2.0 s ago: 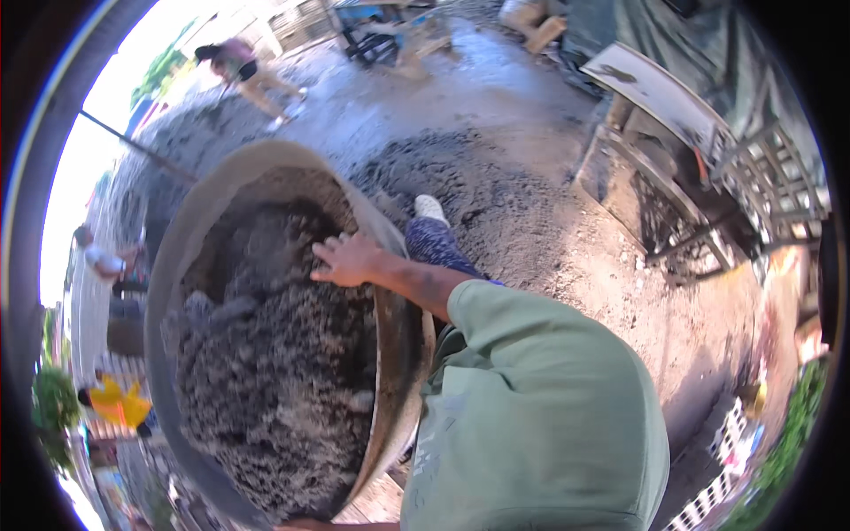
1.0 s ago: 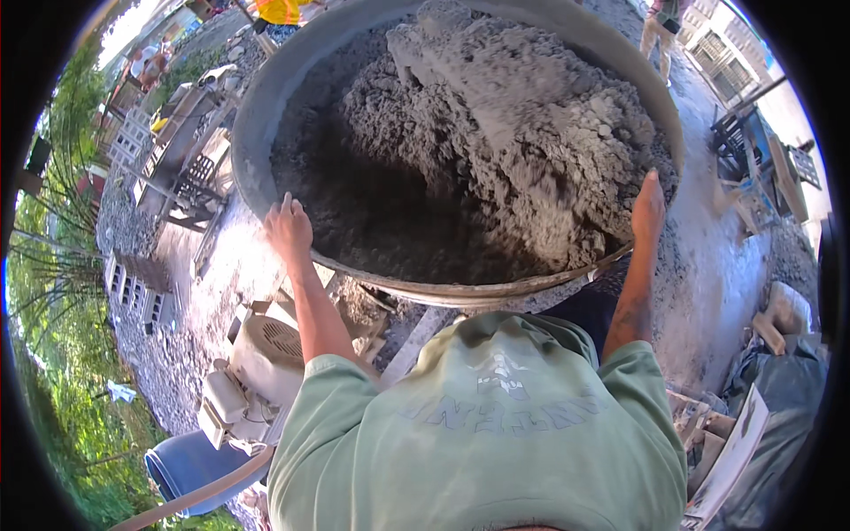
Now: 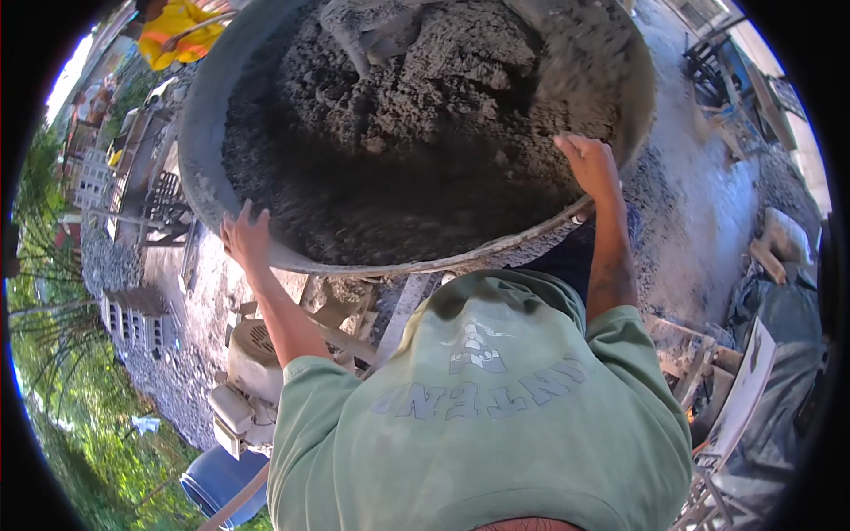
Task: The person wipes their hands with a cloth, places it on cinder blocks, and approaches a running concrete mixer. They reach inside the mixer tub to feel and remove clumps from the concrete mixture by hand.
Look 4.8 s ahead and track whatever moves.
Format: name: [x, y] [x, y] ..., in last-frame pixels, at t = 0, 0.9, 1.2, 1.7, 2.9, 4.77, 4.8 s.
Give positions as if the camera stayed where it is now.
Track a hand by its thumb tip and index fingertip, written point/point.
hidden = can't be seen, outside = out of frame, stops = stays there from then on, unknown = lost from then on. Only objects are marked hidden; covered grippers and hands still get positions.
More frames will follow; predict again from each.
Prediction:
left hand: [256, 217]/[244, 201] [238, 226]/[214, 228] [302, 334]/[276, 333] [350, 411]/[332, 403] [326, 211]/[280, 206] [300, 192]/[259, 191] [300, 190]/[259, 190]
right hand: [557, 139]/[560, 138] [567, 116]/[565, 109] [548, 103]/[548, 100] [516, 149]/[518, 135] [481, 181]/[503, 139] [514, 146]/[538, 101] [514, 145]/[539, 100]

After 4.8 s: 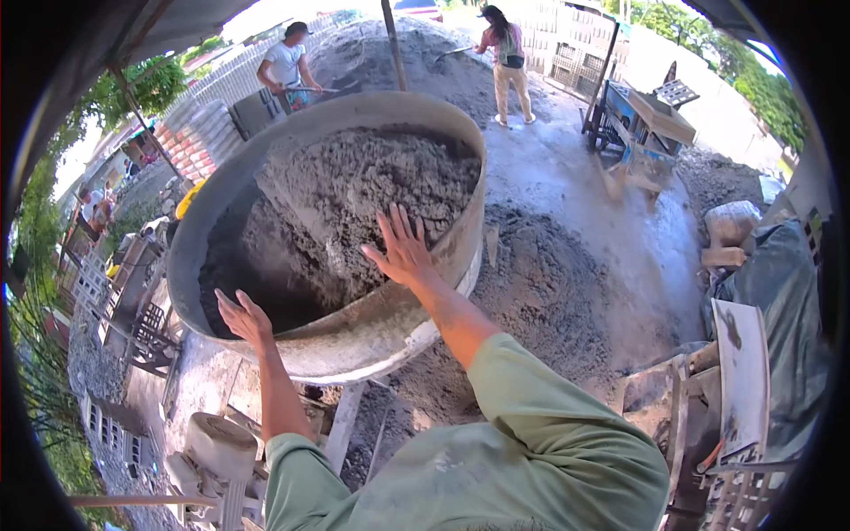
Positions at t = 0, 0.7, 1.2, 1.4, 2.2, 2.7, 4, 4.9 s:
right hand: [367, 247]/[382, 211] [376, 240]/[383, 240] [375, 230]/[380, 236] [375, 228]/[383, 236] [375, 222]/[391, 203] [376, 223]/[389, 205] [379, 221]/[392, 204] [371, 221]/[390, 202]

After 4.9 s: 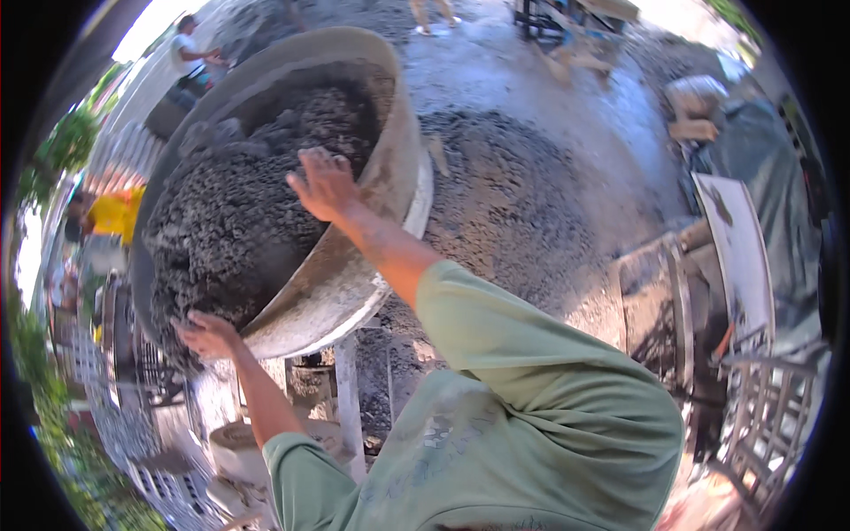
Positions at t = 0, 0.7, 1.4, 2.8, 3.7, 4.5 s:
left hand: [190, 311]/[173, 321] [196, 304]/[176, 310] [203, 299]/[181, 308] [200, 303]/[192, 296] [215, 310]/[216, 317] [315, 360]/[309, 346]
right hand: [291, 177]/[306, 149] [301, 170]/[316, 138] [313, 177]/[321, 171] [319, 148]/[314, 175] [294, 195]/[319, 205] [314, 142]/[348, 140]

